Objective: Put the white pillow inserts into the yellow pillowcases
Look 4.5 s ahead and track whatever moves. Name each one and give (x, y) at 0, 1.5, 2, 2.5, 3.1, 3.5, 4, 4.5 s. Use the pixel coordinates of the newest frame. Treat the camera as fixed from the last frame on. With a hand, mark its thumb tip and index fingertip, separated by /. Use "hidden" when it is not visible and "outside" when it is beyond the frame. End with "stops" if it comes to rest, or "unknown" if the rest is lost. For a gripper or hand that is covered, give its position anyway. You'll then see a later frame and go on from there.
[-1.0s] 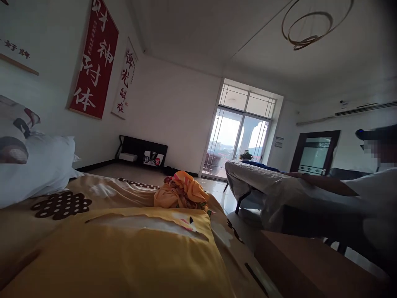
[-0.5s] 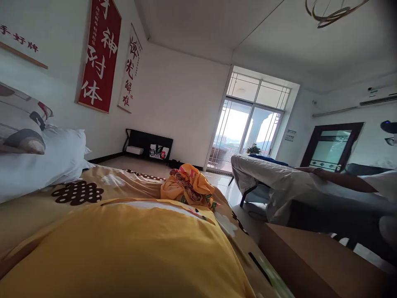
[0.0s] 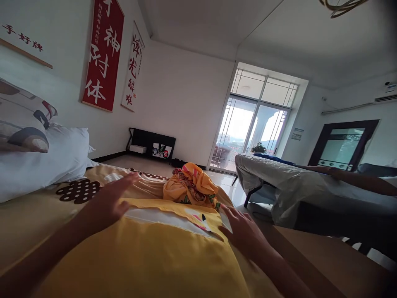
yellow pillowcase with white insert: (158, 252) (160, 240) (166, 244) (157, 238) (143, 223) (142, 227) (129, 233) (110, 227)
left hand: (123, 200)/(136, 179) (113, 212)/(116, 207) (113, 197)/(119, 197) unknown
right hand: (223, 228)/(221, 210) (215, 244)/(213, 231) (236, 229)/(230, 209) (218, 255)/(214, 235) (199, 216)/(197, 194) (145, 238)/(147, 221) (194, 240)/(194, 227) (167, 211)/(167, 207)

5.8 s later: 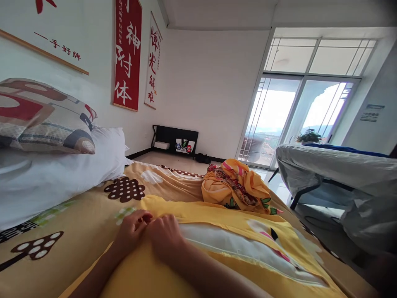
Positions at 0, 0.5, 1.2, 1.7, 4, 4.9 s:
yellow pillowcase with white insert: (202, 261) (203, 264) (203, 264) (199, 257) (217, 259) (227, 263)
left hand: (145, 222)/(152, 219) (152, 221)/(157, 221) (156, 222)/(152, 228) (154, 221)/(151, 227) (167, 226)/(169, 218) (231, 237)/(230, 235)

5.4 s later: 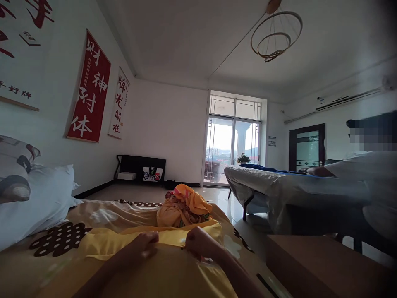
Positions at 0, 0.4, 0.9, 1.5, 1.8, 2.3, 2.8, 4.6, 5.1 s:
yellow pillowcase with white insert: (152, 267) (162, 258) (159, 265) (154, 269) (151, 272) (146, 279) (150, 277) (145, 281) (155, 272)
left hand: (154, 251)/(152, 248) (152, 253)/(154, 250) (207, 259)/(207, 254) (204, 263)/(201, 270) (208, 273)/(205, 276) (201, 265)/(203, 265) (160, 227)/(164, 212) (134, 214)/(138, 211) (142, 242)/(141, 248)
right hand: (190, 249)/(190, 252) (203, 251)/(202, 249) (215, 255)/(216, 258) (236, 270)/(238, 272) (235, 267)/(231, 268) (231, 258)/(226, 256) (241, 239)/(235, 234) (203, 229)/(201, 228) (181, 247)/(180, 251)

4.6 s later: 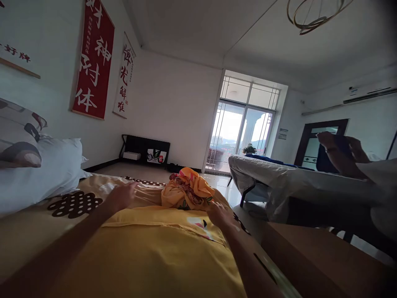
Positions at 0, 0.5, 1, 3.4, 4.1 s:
yellow pillowcase with white insert: (155, 252) (162, 244) (146, 270) stops
left hand: (141, 191)/(145, 188) (149, 217)/(147, 221) (128, 207)/(134, 200) unknown
right hand: (208, 211)/(206, 210) (184, 225)/(183, 227) (211, 226)/(208, 219) (240, 243)/(237, 228) (209, 262)/(209, 246)

